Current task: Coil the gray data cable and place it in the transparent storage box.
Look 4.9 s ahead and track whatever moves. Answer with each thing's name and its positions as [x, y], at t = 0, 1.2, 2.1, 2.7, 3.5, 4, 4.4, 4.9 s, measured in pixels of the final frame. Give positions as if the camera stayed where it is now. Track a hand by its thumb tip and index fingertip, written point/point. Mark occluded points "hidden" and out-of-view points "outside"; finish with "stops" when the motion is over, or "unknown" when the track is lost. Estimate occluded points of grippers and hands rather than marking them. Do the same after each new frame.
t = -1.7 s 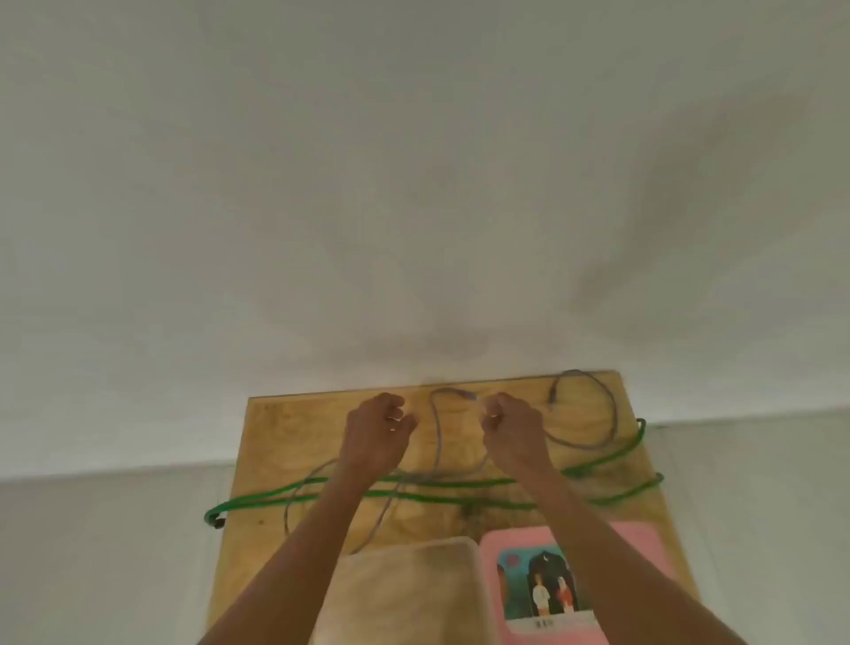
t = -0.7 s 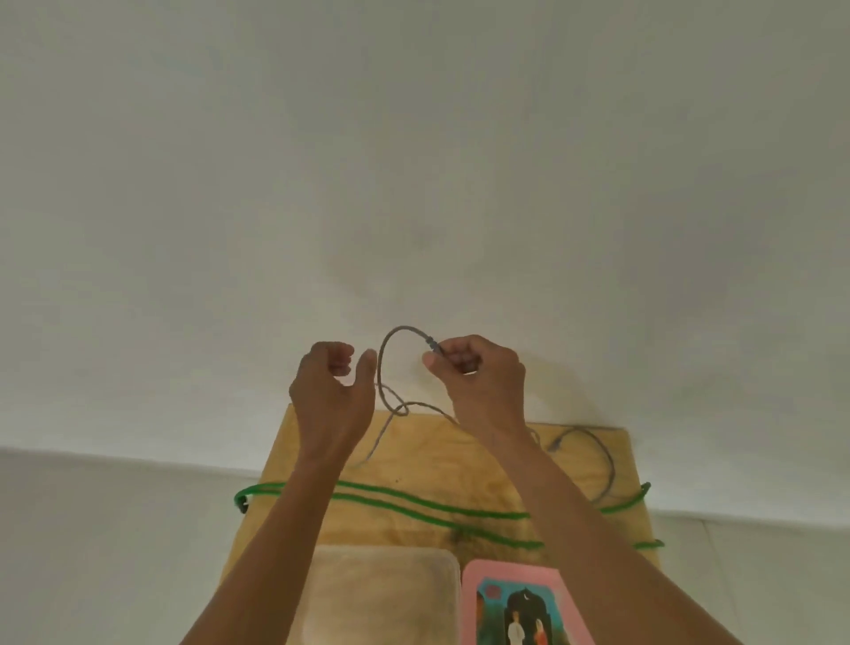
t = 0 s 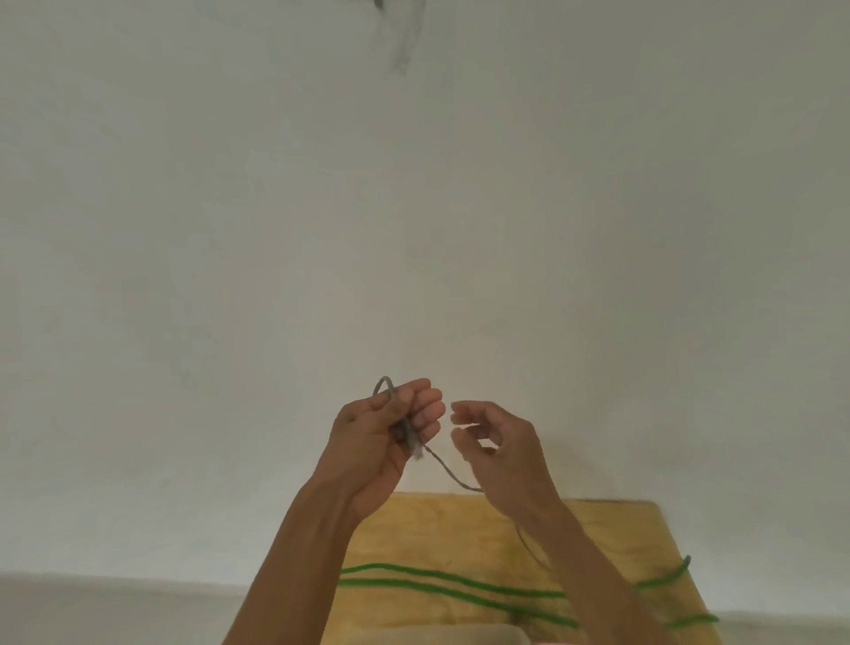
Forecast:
gray data cable: [418, 439] [534, 433] [446, 408] [486, 432] [442, 375] [482, 416] [518, 391] [475, 375]
left hand: [411, 390]/[431, 388] [460, 359]/[482, 398] [450, 368]/[462, 349] [477, 392]/[489, 443] [449, 340]/[472, 344] [477, 372]/[497, 419] [518, 345]/[568, 378] [459, 319]/[493, 342]
right hand: [455, 431]/[453, 409] [470, 395]/[474, 396] [465, 436]/[443, 420] [470, 374]/[475, 364] [455, 447]/[434, 434] [500, 360]/[491, 351] [492, 385]/[495, 390] [484, 427]/[490, 442]

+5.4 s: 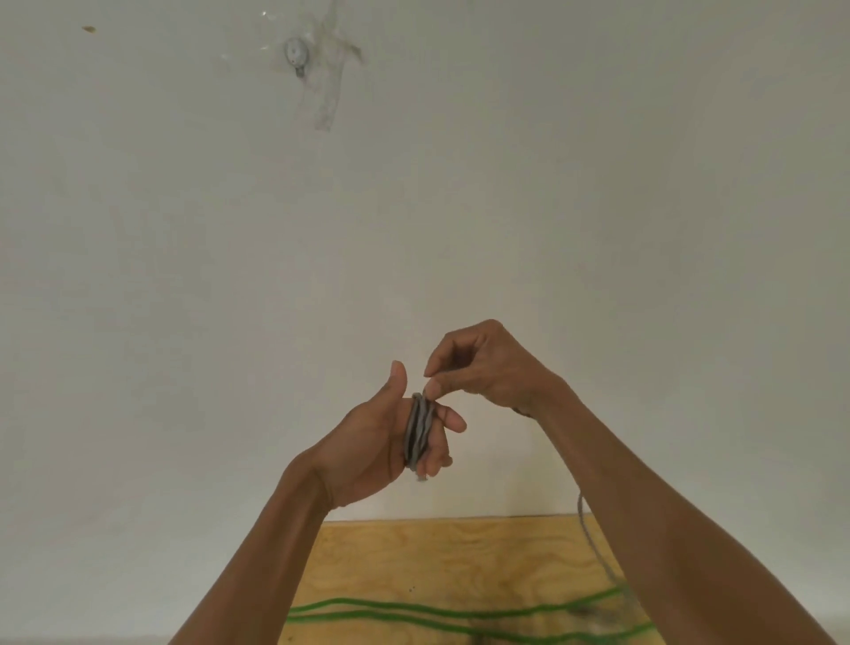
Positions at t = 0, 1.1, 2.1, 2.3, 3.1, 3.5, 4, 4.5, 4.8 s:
gray data cable: [418, 430] [392, 405] [379, 377] [378, 405] [414, 386] [394, 393] [417, 414] [421, 379] [416, 373]
left hand: [403, 360]/[466, 433] [382, 345]/[433, 388] [395, 347]/[415, 361] [387, 362]/[410, 397] [403, 338]/[450, 372] [418, 381]/[405, 439] [400, 358]/[443, 444] [425, 349]/[436, 412] [453, 364]/[439, 411]
right hand: [423, 388]/[430, 379] [419, 432]/[400, 436] [404, 440]/[393, 443] [415, 422]/[392, 421] [421, 427]/[411, 447] [424, 442]/[423, 451] [431, 370]/[429, 386] [462, 351]/[440, 379] [462, 344]/[443, 378]

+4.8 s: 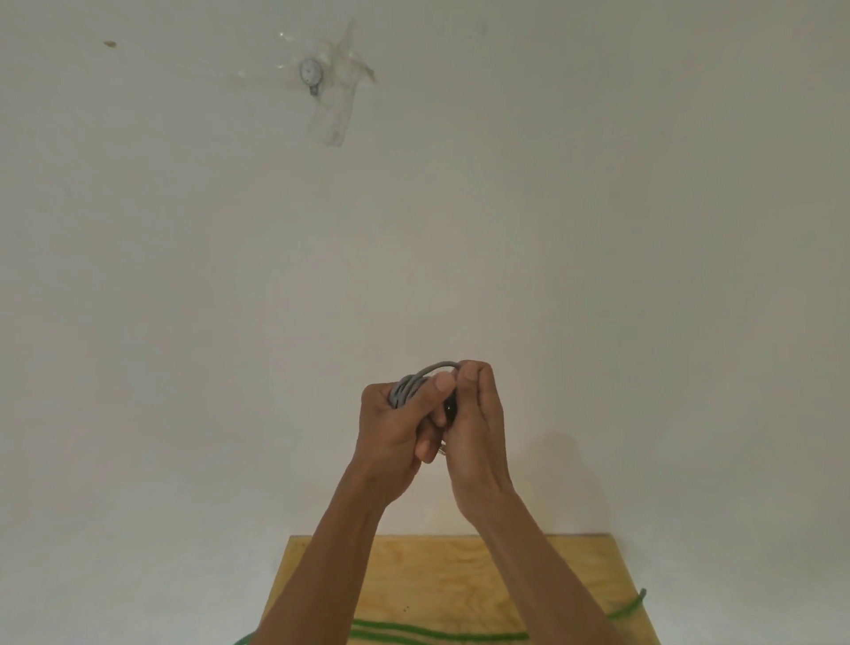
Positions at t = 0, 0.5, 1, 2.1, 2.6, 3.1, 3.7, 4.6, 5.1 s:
gray data cable: [420, 388] [420, 389] [428, 407] [439, 432] [435, 434] [420, 431] [414, 444] [409, 430] [438, 451]
left hand: [458, 381]/[441, 427] [455, 374]/[439, 420] [423, 361]/[423, 394] [413, 379]/[420, 411] [411, 377]/[413, 424] [403, 374]/[404, 411] [406, 390]/[402, 420] [384, 372]/[384, 432] [434, 388]/[419, 445]
right hand: [466, 361]/[446, 394] [458, 367]/[444, 386] [449, 366]/[437, 379] [421, 386]/[426, 385] [428, 396]/[414, 415] [437, 423]/[412, 392] [428, 436]/[419, 425] [456, 404]/[462, 371] [448, 381]/[441, 368]

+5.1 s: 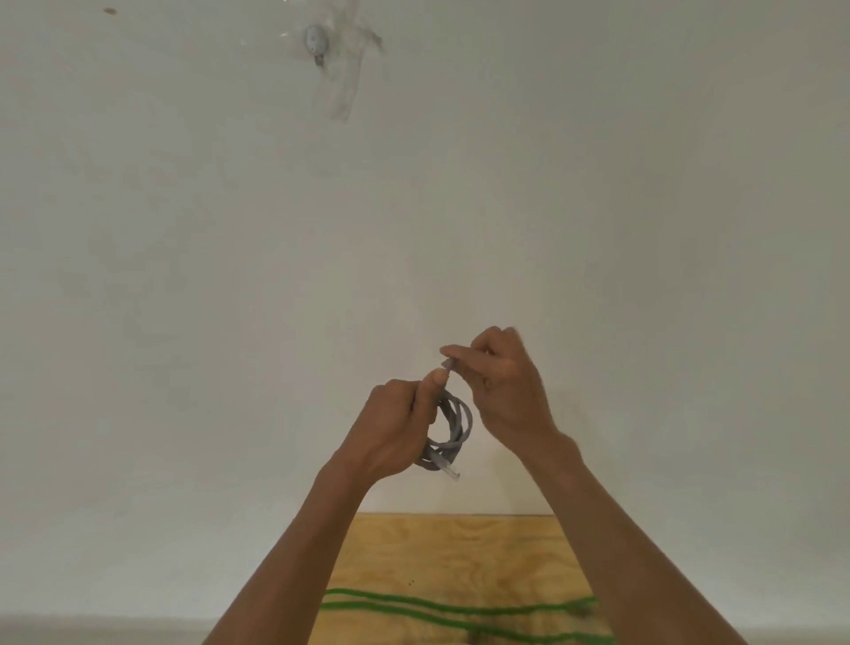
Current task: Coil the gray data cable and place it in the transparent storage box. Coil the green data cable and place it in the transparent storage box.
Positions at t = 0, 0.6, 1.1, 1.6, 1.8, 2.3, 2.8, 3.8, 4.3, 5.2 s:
gray data cable: [445, 430] [440, 449] [429, 441] [416, 435] [406, 435] [408, 456] [444, 492] outside outside outside
left hand: [441, 367]/[426, 423] [450, 399]/[421, 430] [429, 388]/[416, 429] [411, 380]/[405, 428] [406, 379]/[389, 429] [399, 396]/[391, 443] [430, 437]/[447, 478] outside/[321, 630] outside/[322, 641] outside/[318, 639]
right hand: [455, 361]/[448, 348] [441, 417]/[430, 414] [439, 425]/[409, 399] [420, 432]/[424, 429] [425, 419]/[429, 430] [415, 447]/[414, 424] [456, 481]/[460, 462] outside outside outside

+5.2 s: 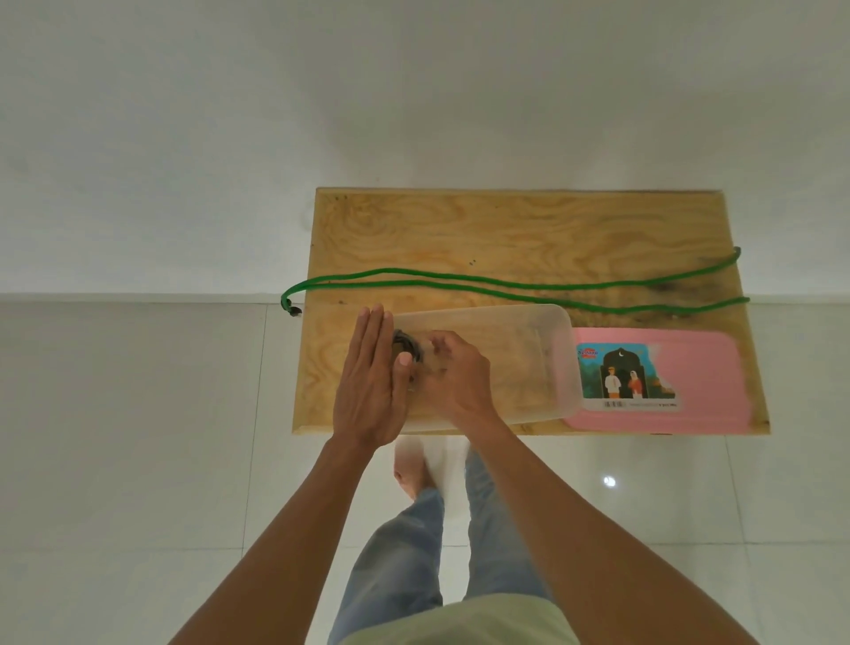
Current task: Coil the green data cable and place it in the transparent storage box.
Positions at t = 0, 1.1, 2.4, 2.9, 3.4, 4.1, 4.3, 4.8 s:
green data cable: [498, 282] [497, 297] [409, 90] outside [437, 7] [437, 5] outside outside
left hand: [401, 351]/[384, 314] [450, 268]/[453, 257] [260, 102]/[276, 74] outside outside outside/[509, 28] outside outside
right hand: [408, 362]/[420, 338] [593, 283]/[571, 270] [553, 94]/[536, 82] [529, 41]/outside [471, 128]/[466, 143] outside/[489, 28] [529, 8]/[513, 33] [578, 100]/[565, 90]

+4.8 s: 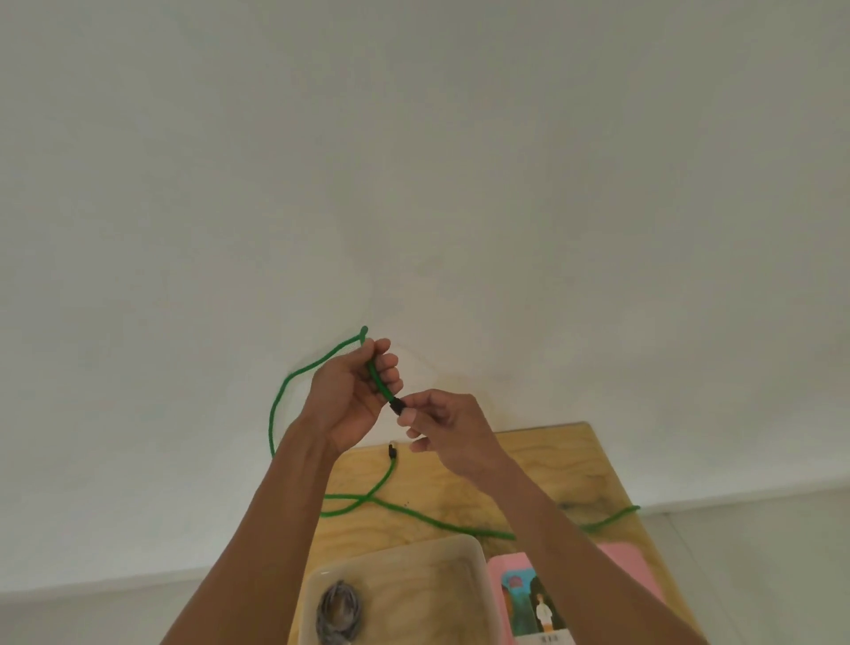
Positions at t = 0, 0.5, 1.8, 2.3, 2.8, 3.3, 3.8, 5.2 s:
green data cable: [363, 343] [429, 298] [440, 294] [438, 246] [442, 289] [460, 321] [479, 325] [414, 289]
left hand: [376, 343]/[392, 347] [455, 283]/[480, 295] [437, 255]/[464, 314] [454, 216]/[472, 220] [451, 264]/[459, 290] [468, 272]/[496, 318] [490, 274]/[519, 315] [432, 269]/[441, 283]
right hand: [403, 415]/[399, 409] [441, 297]/[411, 289] [446, 260]/[450, 245] [452, 303]/[439, 309] [465, 304]/[453, 285] [465, 279]/[467, 266] [477, 265]/[479, 257] [452, 300]/[440, 289]

